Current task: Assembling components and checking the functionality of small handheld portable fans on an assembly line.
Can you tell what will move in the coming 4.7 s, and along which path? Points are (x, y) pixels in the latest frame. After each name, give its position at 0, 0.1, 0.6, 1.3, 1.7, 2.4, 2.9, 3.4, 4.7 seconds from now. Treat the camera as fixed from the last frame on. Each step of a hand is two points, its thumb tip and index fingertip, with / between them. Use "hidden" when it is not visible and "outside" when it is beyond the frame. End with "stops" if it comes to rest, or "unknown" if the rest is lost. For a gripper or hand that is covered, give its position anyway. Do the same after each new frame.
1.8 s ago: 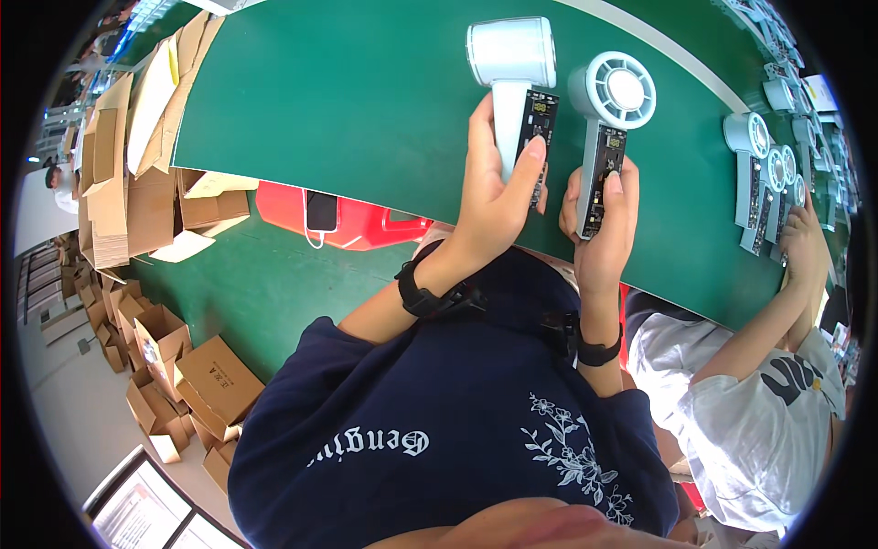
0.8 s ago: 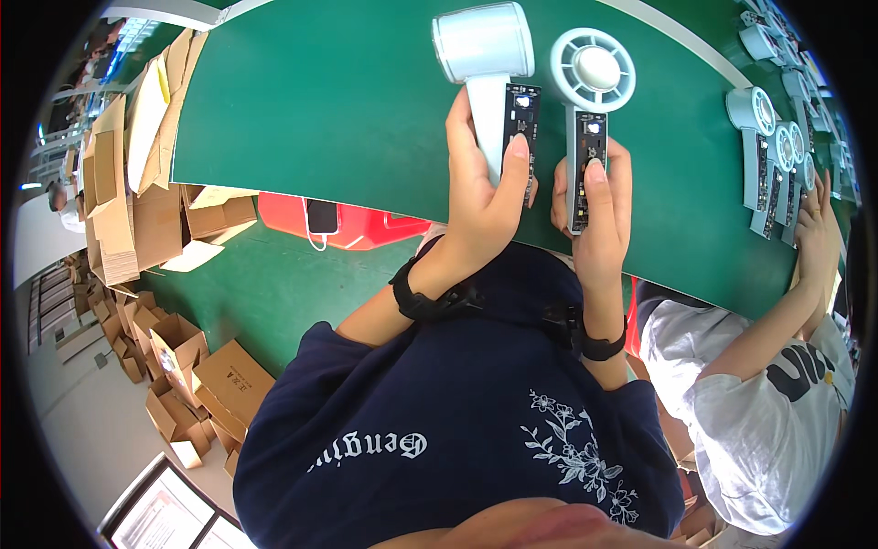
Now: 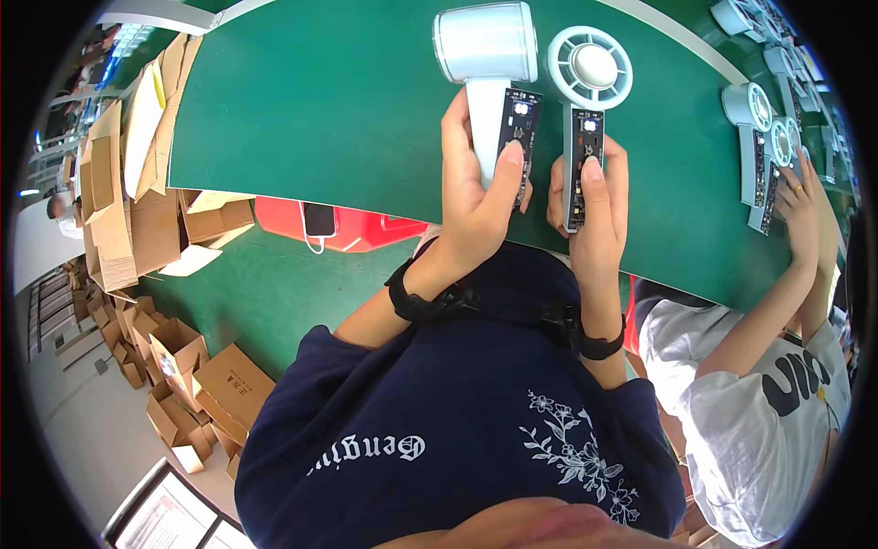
light blue handheld fan: (497, 93) (491, 92) (482, 88) (492, 88) (537, 78) (697, 99) (707, 115) stops
light blue handheld fan: (586, 117) (591, 118) (577, 117) (591, 120) (620, 110) (731, 139) (734, 146) stops
light blue handheld fan: hidden hidden hidden hidden hidden hidden hidden outside (408, 54)
light blue handheld fan: hidden hidden hidden hidden hidden (766, 27) (766, 27) outside (642, 104)
left hand: (511, 144)/(487, 92) (510, 143)/(486, 92) (500, 133)/(480, 90) (508, 123)/(484, 80) (547, 106)/(529, 83) (706, 119)/(679, 104) (708, 127)/(679, 135) outside (414, 56)/(450, 61)
right hand: (598, 161)/(576, 135) (602, 161)/(578, 135) (599, 159)/(570, 135) (602, 151)/(565, 143) (632, 139)/(593, 133) (737, 154)/(711, 155) (738, 155)/(722, 181) (678, 5)/(695, 10) (632, 118)/(596, 127)

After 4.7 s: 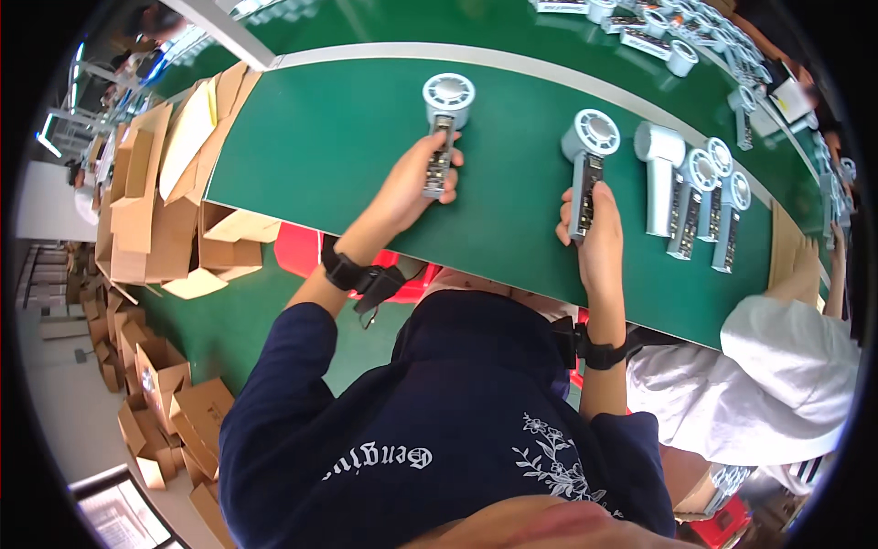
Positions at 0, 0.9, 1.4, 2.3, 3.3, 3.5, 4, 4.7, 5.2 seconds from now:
light blue handheld fan: (443, 126) (530, 153) (524, 151) (530, 154) (531, 158) (528, 158) (527, 161) (590, 146) (584, 140)
light blue handheld fan: (590, 162) (575, 178) (571, 178) (574, 180) (577, 181) (575, 181) (578, 182) (631, 163) (624, 158)
left hand: (436, 131)/(462, 138) (521, 192)/(531, 173) (517, 192)/(527, 172) (519, 189)/(533, 173) (521, 188)/(535, 172) (519, 185)/(535, 173) (520, 179)/(539, 182) (589, 146)/(593, 173) (586, 144)/(592, 171)
right hand: (597, 182)/(570, 191) (575, 214)/(558, 191) (575, 216)/(559, 192) (576, 215)/(558, 194) (579, 215)/(560, 195) (583, 214)/(561, 196) (583, 206)/(561, 198) (635, 176)/(616, 187) (628, 167)/(612, 177)

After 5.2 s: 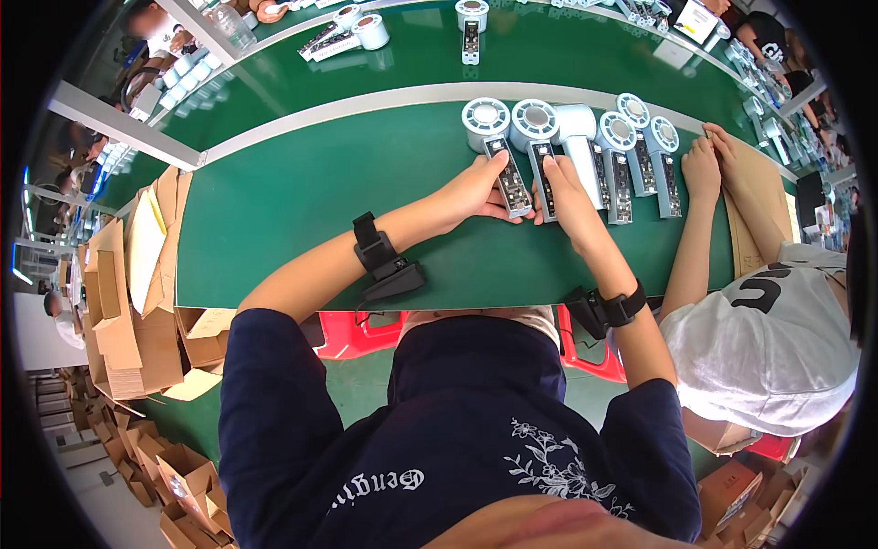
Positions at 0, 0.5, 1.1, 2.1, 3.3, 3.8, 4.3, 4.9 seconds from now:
light blue handheld fan: (497, 148) (494, 152) (491, 124) stops
light blue handheld fan: (354, 38) (354, 38) (321, 51) (289, 191) (405, 210) (381, 196) (374, 197) (390, 193)
light blue handheld fan: (333, 27) (333, 27) (304, 39) (265, 177) (271, 183) stops
light blue handheld fan: (471, 27) (471, 27) (415, 26) (418, 68) (474, 206) (462, 198) stops
left hand: (501, 150)/(516, 173) (491, 143)/(500, 175) (301, 75)/(292, 53) (283, 220)/(266, 201) (425, 235)/(442, 217) (440, 230)/(455, 207) stops
right hand: (549, 157)/(537, 171) (547, 158)/(545, 167) (408, 64)/(416, 46) (455, 150)/(449, 127) (501, 238)/(487, 231) (507, 232)/(490, 228) stops

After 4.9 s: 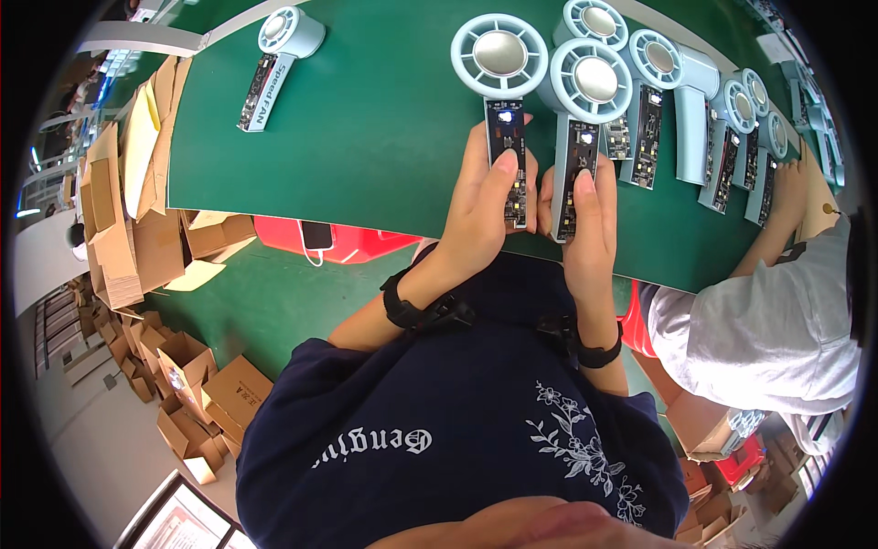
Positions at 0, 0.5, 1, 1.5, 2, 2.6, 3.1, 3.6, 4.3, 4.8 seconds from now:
light blue handheld fan: (503, 107) (503, 104) (497, 103) (505, 106) (488, 123) (505, 84) (524, 69) (528, 67) (528, 80) (528, 80)
light blue handheld fan: (583, 128) (581, 119) (577, 123) (589, 124) (583, 136) (797, 233) (784, 188) (776, 181) (787, 179) (787, 179)
left hand: (502, 146)/(525, 118) (501, 144)/(524, 119) (502, 145)/(518, 117) (503, 146)/(524, 122) (494, 146)/(518, 131) (500, 99)/(524, 119) (526, 75)/(546, 103) (532, 74)/(547, 108) outside outside
right hand: (592, 170)/(564, 165) (590, 168)/(563, 166) (591, 171)/(561, 161) (593, 171)/(566, 159) (597, 163)/(555, 157) (743, 218)/(713, 201) (756, 178)/(727, 177) (752, 168)/(726, 176) (773, 66)/(780, 86) (740, 55)/(745, 53)

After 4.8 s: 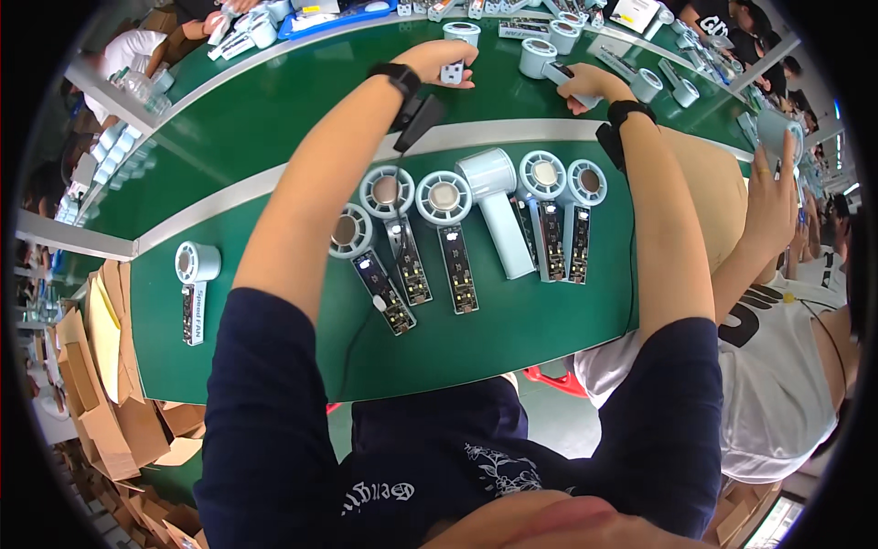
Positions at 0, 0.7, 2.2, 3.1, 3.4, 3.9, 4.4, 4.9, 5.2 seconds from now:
light blue handheld fan: (457, 52) hidden (315, 351) (306, 349) (306, 354) (307, 353) (256, 451) (264, 402) (284, 388)
light blue handheld fan: (553, 69) outside (408, 348) (394, 352) (391, 357) (392, 359) (344, 412) (364, 388) (369, 378)
left hand: (482, 56)/(474, 63) (281, 246)/(320, 246) (349, 338)/(353, 307) (350, 336)/(346, 300) (353, 339)/(346, 301) (353, 346)/(340, 309) (258, 439)/(264, 441) (268, 379)/(273, 379) (308, 342)/(304, 334)
right hand: (567, 98)/(573, 90) (520, 256)/(488, 266) (467, 320)/(448, 314) (464, 323)/(445, 315) (468, 323)/(449, 303) (469, 325)/(448, 313) (467, 317)/(447, 307) (467, 316)/(447, 305) (455, 323)/(440, 310)

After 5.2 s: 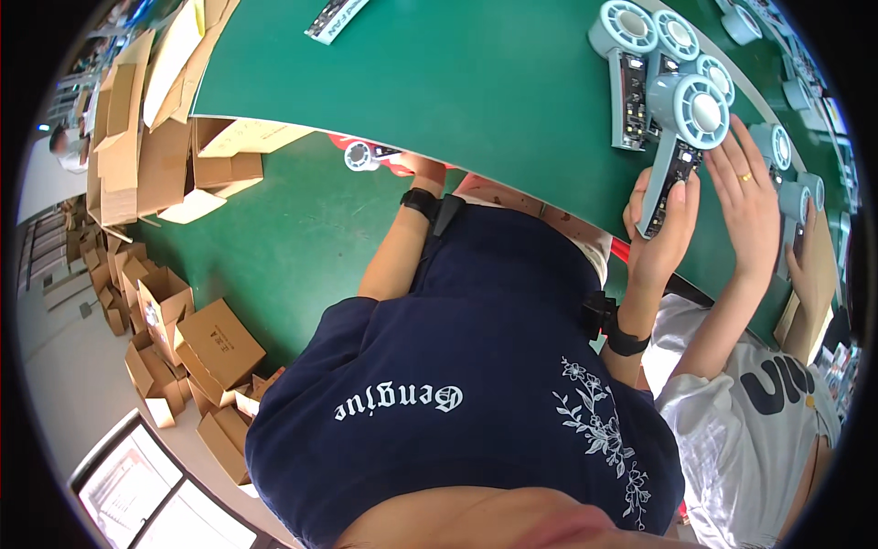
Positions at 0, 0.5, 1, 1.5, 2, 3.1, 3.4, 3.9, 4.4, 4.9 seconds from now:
light blue handheld fan: (377, 154) (405, 148) (303, 168) (563, 39) (648, 66) (707, 126) (710, 129) (714, 147) stops
light blue handheld fan: (682, 147) (655, 161) (666, 144) (688, 140) (714, 139) (740, 163) (740, 165) stops
light blue handheld fan: hidden hidden hidden hidden hidden (732, 16) (732, 16) (732, 16) outside outside
left hand: (428, 127)/(428, 119) (467, 133)/(470, 120) (313, 177)/(330, 157) (554, 78)/(578, 45) (647, 83)/(659, 89) (719, 135)/(711, 149) (717, 144)/(709, 158) (703, 67)/(724, 58) outside outside
right hand: (685, 184)/(666, 165) (659, 191)/(651, 167) (671, 181)/(650, 157) (697, 179)/(668, 162) (719, 163)/(691, 160) (747, 181)/(727, 179) (745, 181)/(724, 185) (779, 153)/(764, 165) outside outside

